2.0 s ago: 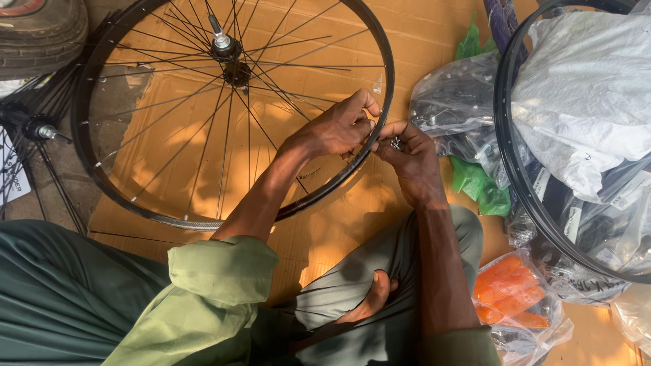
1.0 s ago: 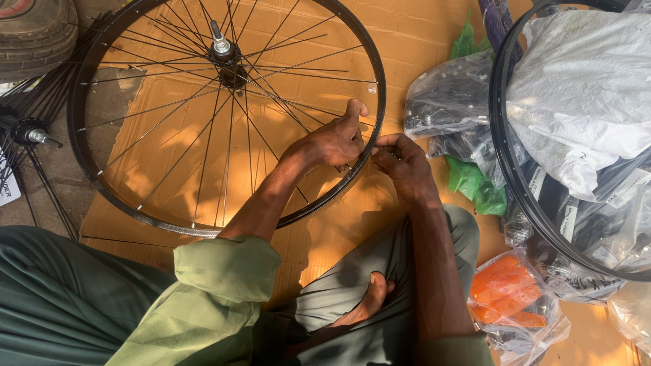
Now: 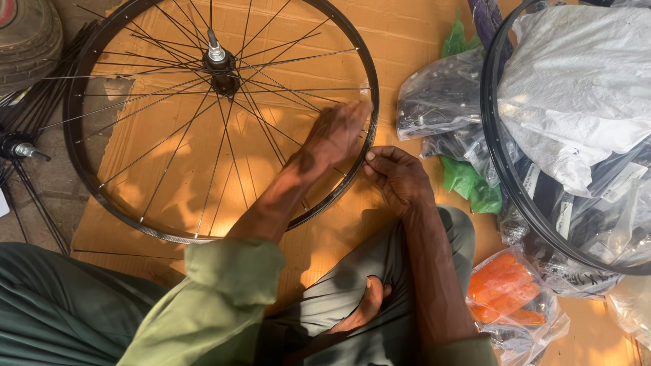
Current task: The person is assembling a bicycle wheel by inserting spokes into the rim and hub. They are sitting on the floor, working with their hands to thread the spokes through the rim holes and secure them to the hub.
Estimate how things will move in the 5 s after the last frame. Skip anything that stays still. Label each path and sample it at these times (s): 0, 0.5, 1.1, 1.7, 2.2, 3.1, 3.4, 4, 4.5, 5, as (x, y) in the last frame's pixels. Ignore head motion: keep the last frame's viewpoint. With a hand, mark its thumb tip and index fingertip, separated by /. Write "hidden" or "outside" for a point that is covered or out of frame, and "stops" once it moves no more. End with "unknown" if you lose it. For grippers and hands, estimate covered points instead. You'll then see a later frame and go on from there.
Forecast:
left hand: (353, 118)/(365, 113) (356, 147)/(353, 128) (352, 148)/(350, 145) (360, 143)/(362, 132) (355, 144)/(366, 129) (360, 137)/(367, 124) (365, 136)/(365, 123) (364, 131)/(364, 114) (361, 125)/(362, 107) (366, 120)/(361, 84)
right hand: (375, 156)/(372, 154) (378, 149)/(375, 150) (381, 149)/(374, 150) (383, 150)/(383, 143) (372, 150)/(371, 142) (371, 149)/(377, 145) (370, 150)/(378, 142) (367, 144)/(370, 136) (369, 139)/(371, 134) (343, 180)/(342, 174)

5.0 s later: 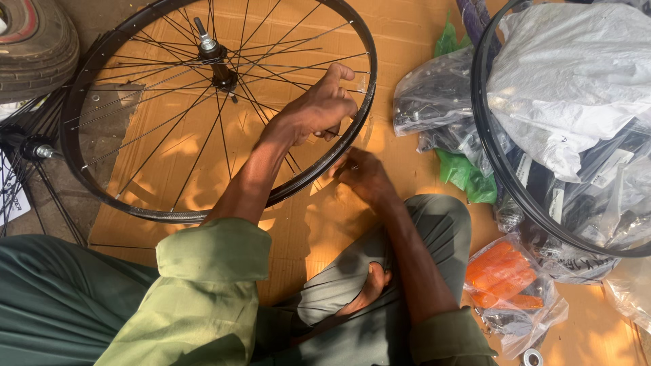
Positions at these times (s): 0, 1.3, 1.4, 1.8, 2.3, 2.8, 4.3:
left hand: (355, 111)/(350, 76) (356, 110)/(359, 82) (352, 109)/(357, 81) (360, 78)/(363, 66) (202, 66)/(204, 49) (200, 67)/(192, 49) (181, 64)/(184, 60)
right hand: (338, 173)/(336, 168) (322, 159)/(323, 161) (323, 163)/(327, 167) (360, 142)/(351, 138) stops

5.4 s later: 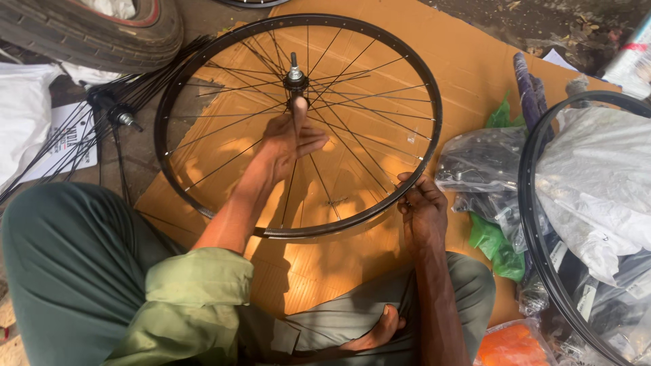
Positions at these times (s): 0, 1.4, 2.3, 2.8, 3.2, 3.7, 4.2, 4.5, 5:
left hand: (302, 101)/(308, 124) (404, 178)/(399, 185) (402, 182)/(399, 187) (405, 179)/(401, 185) (406, 179)/(403, 186) (404, 180)/(402, 187) (403, 181)/(398, 189) (404, 181)/(401, 189) (395, 189)/(405, 172)
right hand: (408, 186)/(402, 178) (414, 191)/(418, 185) (408, 195)/(416, 193) (411, 193)/(410, 191) (412, 195)/(410, 192) (410, 196)/(410, 192) (410, 196)/(411, 193) (409, 195)/(411, 191) (408, 198)/(411, 197)

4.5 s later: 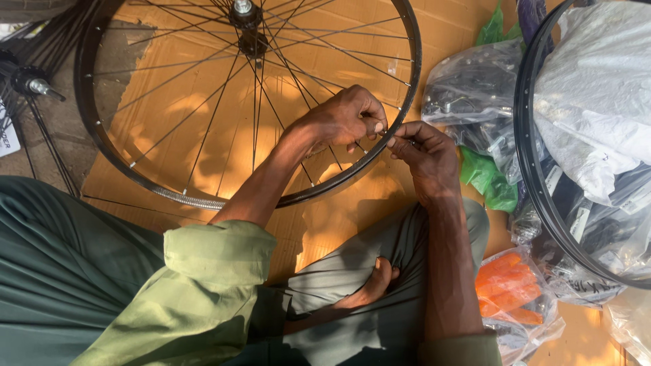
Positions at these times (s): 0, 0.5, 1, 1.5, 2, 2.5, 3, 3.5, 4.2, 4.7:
handful of small metal spoke nipples: hidden (411, 148) (408, 152) (411, 150) (412, 155) (412, 160) (413, 165) (409, 164) stops
left hand: (383, 125)/(381, 135) (374, 134)/(384, 113) (385, 132)/(390, 110) (380, 131)/(385, 111) (390, 112)/(397, 95) (383, 133)/(380, 136) (369, 145)/(373, 152) (368, 143)/(370, 152) (378, 145)/(377, 151) (383, 143)/(386, 131)
right hand: (391, 140)/(392, 136) (390, 143)/(393, 142) (388, 151)/(390, 148) (391, 151)/(394, 143) (393, 145)/(390, 150) (406, 132)/(402, 138) (390, 157)/(393, 152) (384, 161)/(388, 158) stops

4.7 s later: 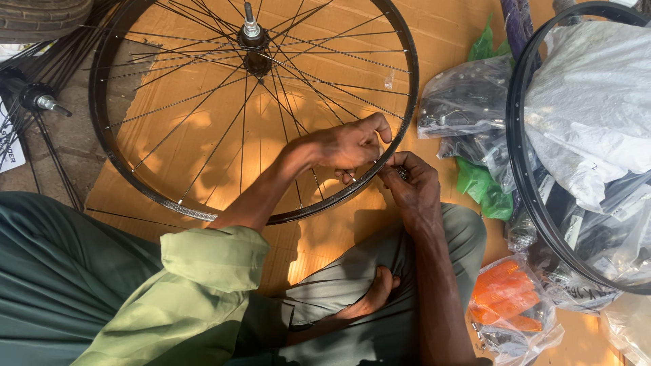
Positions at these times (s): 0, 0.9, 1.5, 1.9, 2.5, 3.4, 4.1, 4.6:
partly laced black bicycle wheel: (253, 88) (254, 91) (255, 87) (258, 89) (256, 90) (257, 87) (266, 93) (277, 74)
left hand: (379, 154)/(383, 142) (380, 150)/(388, 133) (381, 147)/(384, 125) (230, 41)/(232, 41) (251, 75)/(247, 74) (277, 57)/(255, 69) (240, 31)/(272, 41) (241, 32)/(273, 35)
right hand: (382, 170)/(383, 168) (378, 168)/(384, 164) (398, 167)/(392, 159) (397, 158)/(394, 159) (386, 156)/(391, 161) (385, 156)/(390, 160) (424, 116)/(427, 121) (433, 111)/(435, 119)

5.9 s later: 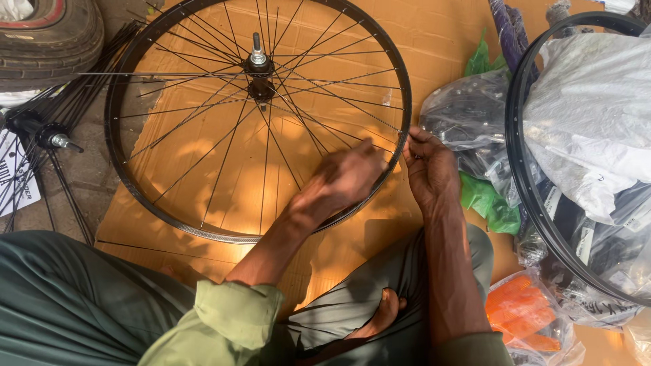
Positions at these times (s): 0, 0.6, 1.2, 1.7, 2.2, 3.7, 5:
handful of small metal spoke nipples: hidden (410, 193) (408, 187) (405, 181) (403, 180) hidden hidden
left hand: (364, 152)/(360, 142) (376, 171)/(374, 176) (371, 164)/(376, 151) (367, 164)/(373, 150) (365, 164)/(372, 150) (377, 162)/(379, 138) (382, 163)/(375, 164)
right hand: (416, 142)/(412, 129) (420, 173)/(418, 173) (387, 178)/(392, 171) (383, 179)/(390, 176) (383, 179)/(389, 175) (390, 183)/(389, 172) (398, 174)/(393, 171)

